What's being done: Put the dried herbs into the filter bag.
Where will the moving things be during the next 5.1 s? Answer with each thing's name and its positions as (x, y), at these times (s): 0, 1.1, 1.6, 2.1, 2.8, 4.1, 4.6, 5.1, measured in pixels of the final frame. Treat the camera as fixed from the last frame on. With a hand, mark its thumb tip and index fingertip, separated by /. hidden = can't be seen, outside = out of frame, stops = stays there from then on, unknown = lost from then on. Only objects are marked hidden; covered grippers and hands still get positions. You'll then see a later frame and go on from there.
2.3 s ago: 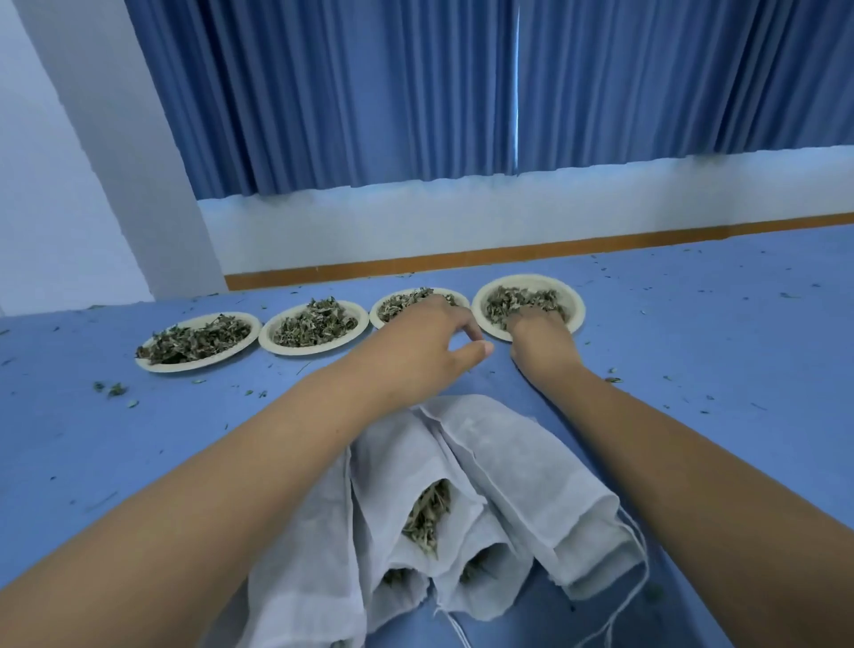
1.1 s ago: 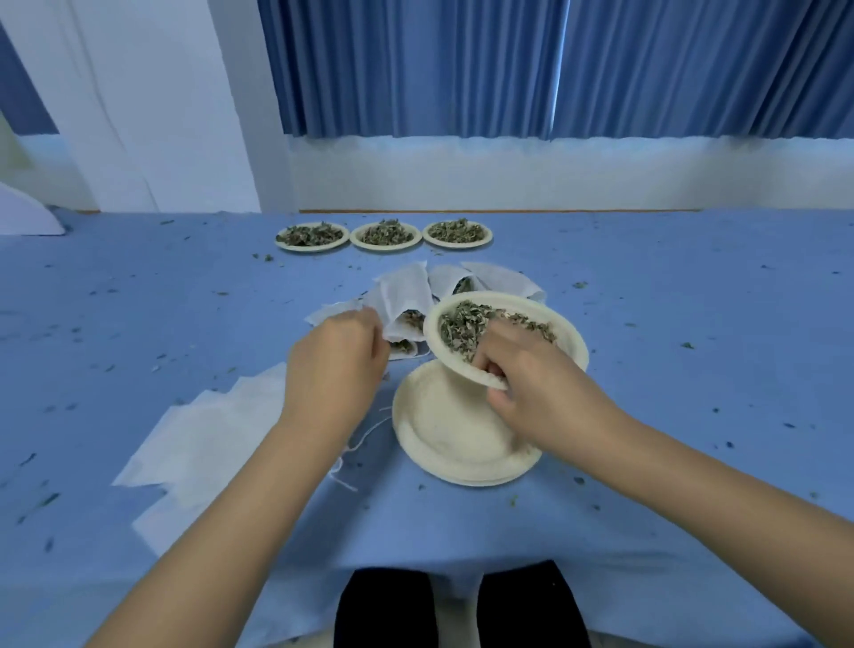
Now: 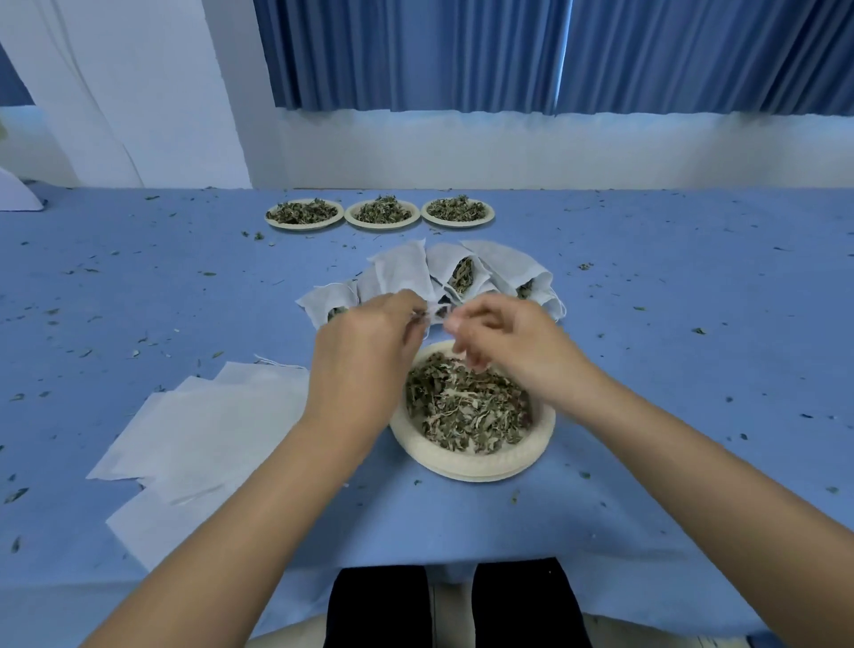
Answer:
white drawstring filter bag: (422, 318) (449, 354) (445, 356) (457, 340) (436, 325) (426, 322) (429, 337) (433, 349)
dried green herbs: (468, 405) (468, 405) (468, 405) (468, 405) (468, 405) (468, 405) (466, 388) (462, 311)
left hand: (419, 315)/(418, 313) (454, 328)/(461, 292) (449, 314)/(456, 295) (448, 314)/(454, 312) (427, 297)/(433, 284) (416, 288)/(421, 306) (426, 311)/(428, 330) (438, 319)/(437, 329)
right hand: (441, 325)/(445, 333) (456, 330)/(457, 314) (456, 324)/(463, 305) (465, 304)/(470, 296) (476, 297)/(481, 289) (455, 433)/(418, 391) (471, 373)/(460, 359) (452, 324)/(462, 300)

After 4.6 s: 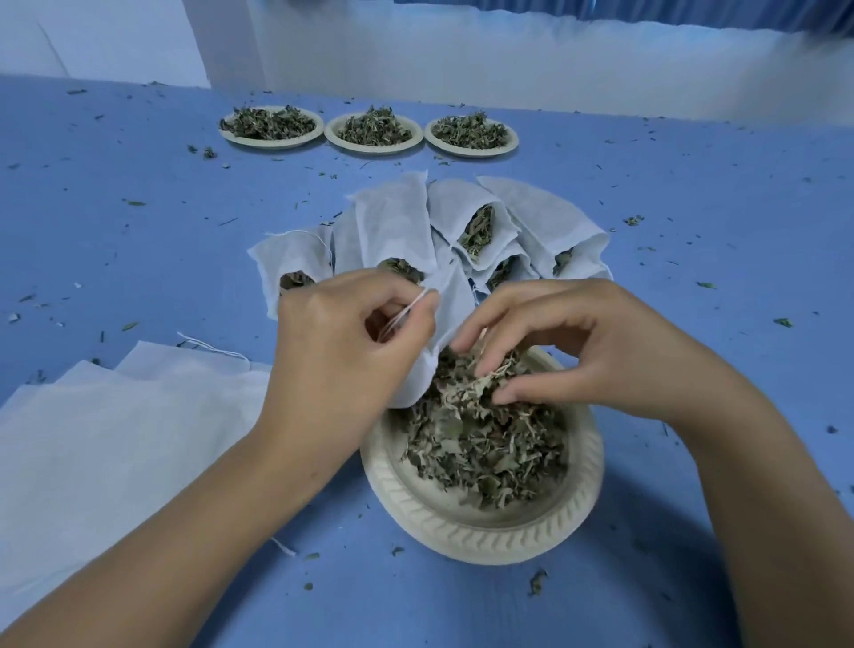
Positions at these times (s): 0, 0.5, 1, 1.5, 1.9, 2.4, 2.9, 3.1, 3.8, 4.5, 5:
white drawstring filter bag: (427, 334) (433, 359) (430, 356) (439, 361) (431, 360) (394, 301) (352, 304) (404, 358) (415, 370) (418, 378) (407, 369)
dried green herbs: (480, 421) (485, 304) (467, 328) (467, 334) (481, 435) (481, 435) (481, 435) (480, 420) (465, 327) (476, 445) (476, 445)
left hand: (425, 292)/(426, 324) (444, 309)/(441, 327) (428, 287)/(424, 308) (437, 300)/(432, 321) (425, 279)/(416, 305) (340, 186)/(341, 208) (368, 237)/(369, 250) (421, 327)/(416, 335) (435, 294)/(431, 306) (448, 293)/(441, 311) (432, 275)/(427, 293)
right hand: (490, 397)/(475, 376) (468, 325)/(488, 286) (470, 333)/(450, 304) (480, 309)/(448, 305) (476, 312)/(446, 326) (481, 414)/(455, 413) (483, 440)/(448, 410) (481, 409)/(463, 391) (451, 350)/(449, 308) (442, 338)/(438, 350) (462, 333)/(441, 343)

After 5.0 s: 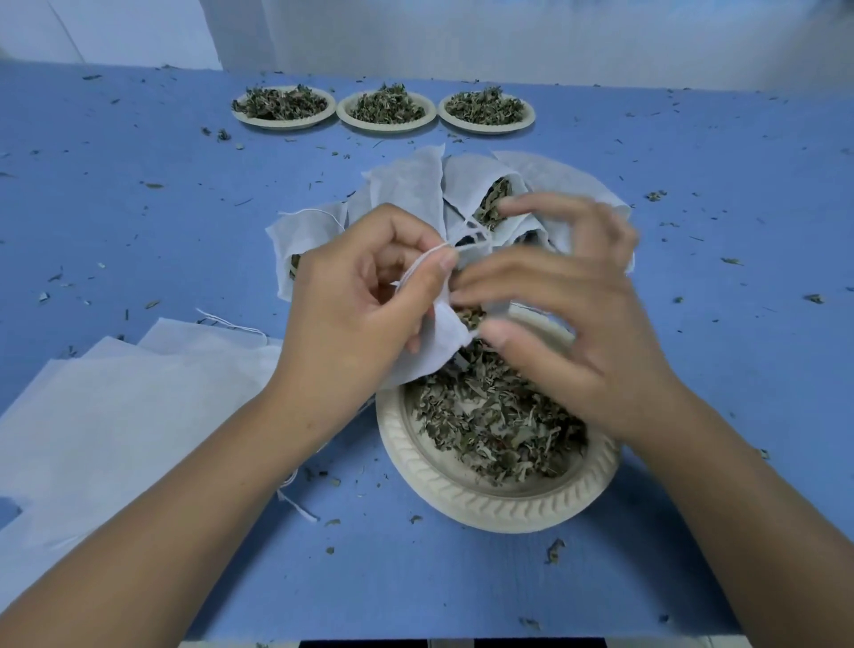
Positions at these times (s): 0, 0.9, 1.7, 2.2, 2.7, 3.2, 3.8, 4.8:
white drawstring filter bag: (424, 341) (404, 350) (387, 344) (410, 322) (413, 337) (426, 348) (431, 343) (440, 339)
dried green herbs: (496, 412) (496, 412) (496, 412) (496, 412) (496, 412) (496, 412) (496, 412) (529, 300)
left hand: (449, 246)/(444, 263) (435, 238)/(447, 232) (397, 203)/(402, 173) (415, 242)/(439, 221) (431, 288)/(479, 258) (457, 268)/(454, 274) (448, 288)/(453, 278) (415, 298)/(440, 322)
right hand: (480, 303)/(459, 315) (456, 312)/(448, 333) (455, 316)/(437, 324) (502, 285)/(484, 303) (492, 295)/(463, 306) (483, 313)/(468, 338) (445, 355)/(431, 341) (512, 305)/(506, 280)

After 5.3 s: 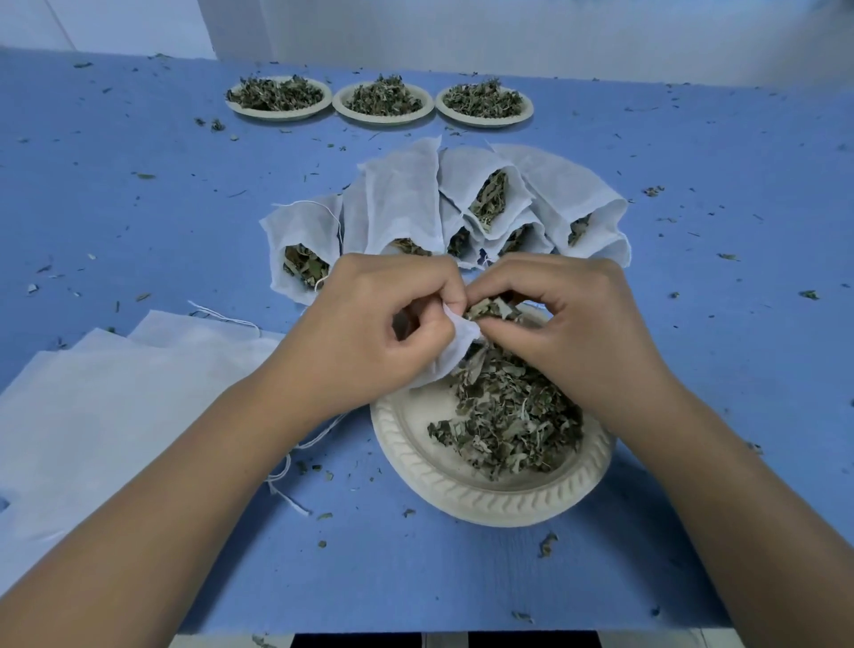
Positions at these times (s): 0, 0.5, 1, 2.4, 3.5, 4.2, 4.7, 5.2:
white drawstring filter bag: (440, 345) (444, 345) (439, 335) (441, 295) (435, 334) (437, 338) (449, 311) (441, 302)
dried green herbs: (491, 318) (487, 307) (505, 408) (497, 415) (473, 317) (511, 418) (471, 407) (465, 401)
left hand: (434, 294)/(443, 316) (431, 286)/(445, 310) (418, 271)/(438, 295) (378, 273)/(417, 293) (398, 277)/(431, 308) (399, 287)/(434, 319) (389, 283)/(428, 315) (379, 272)/(418, 299)
right hand: (469, 318)/(458, 300) (465, 343)/(447, 293) (490, 306)/(460, 304) (456, 403)/(435, 391) (466, 324)/(451, 306) (487, 313)/(449, 347) (484, 358)/(506, 406) (473, 398)/(438, 386)

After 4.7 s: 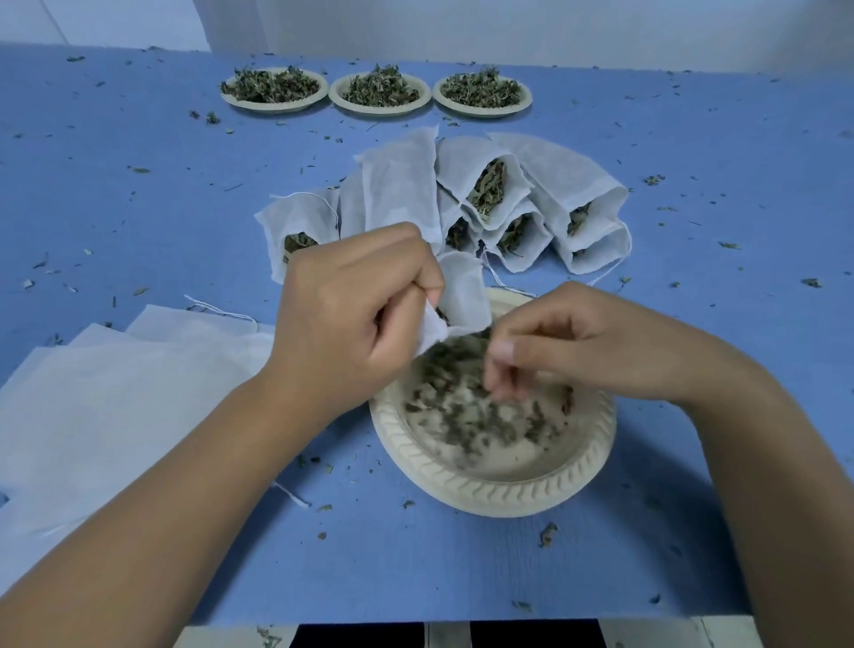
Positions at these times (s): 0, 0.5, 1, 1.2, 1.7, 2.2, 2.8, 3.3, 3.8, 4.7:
white drawstring filter bag: (447, 302) (438, 293) (439, 292) (446, 296) (439, 310) (441, 336) (443, 292) (446, 291) (446, 329) (442, 326)
dried green herbs: (470, 398) (464, 393) (505, 319) (523, 274) (465, 301) (461, 409) (464, 402) (514, 307) (487, 303) (460, 417)
left hand: (386, 273)/(426, 306) (375, 263)/(415, 290) (375, 264)/(418, 288) (390, 271)/(428, 299) (394, 269)/(433, 298) (410, 274)/(446, 311) (391, 263)/(430, 292) (392, 266)/(431, 296) (415, 272)/(450, 306) (409, 272)/(448, 307)
right hand: (483, 349)/(505, 397) (472, 390)/(437, 378) (505, 315)/(502, 292) (510, 279)/(531, 235) (487, 288)/(471, 281) (450, 340)/(457, 378) (479, 414)/(432, 367) (494, 333)/(485, 307) (469, 313)/(485, 286) (469, 310)/(466, 348)

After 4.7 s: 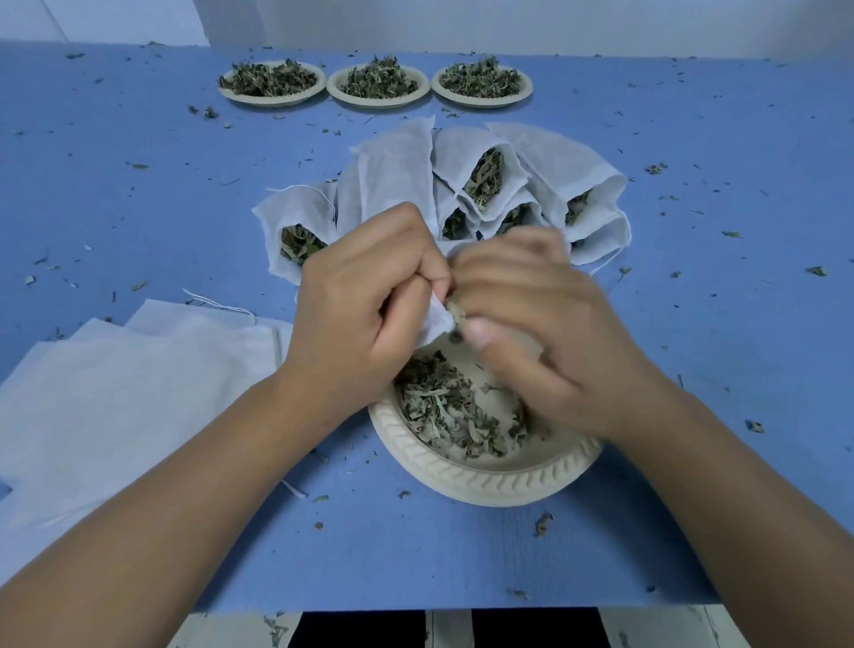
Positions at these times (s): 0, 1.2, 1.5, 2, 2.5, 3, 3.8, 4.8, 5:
white drawstring filter bag: (435, 317) (438, 282) (442, 322) (443, 324) (444, 319) (437, 322) (439, 285) stops
dried green herbs: (454, 408) (502, 299) (483, 299) (471, 309) (490, 405) (490, 405) (483, 413) (426, 414) (434, 415)
left hand: (402, 263)/(442, 297) (385, 259)/(428, 288) (409, 265)/(444, 301) (411, 268)/(446, 302) (411, 266)/(447, 300) (405, 266)/(442, 299) (387, 258)/(426, 287) stops
right hand: (462, 300)/(460, 338) (489, 311)/(482, 263) (461, 300)/(452, 286) (462, 300)/(450, 304) (462, 285)/(458, 289) (437, 321)/(446, 364) (450, 330)/(443, 380) (467, 355)/(486, 420) (491, 450)/(433, 393)

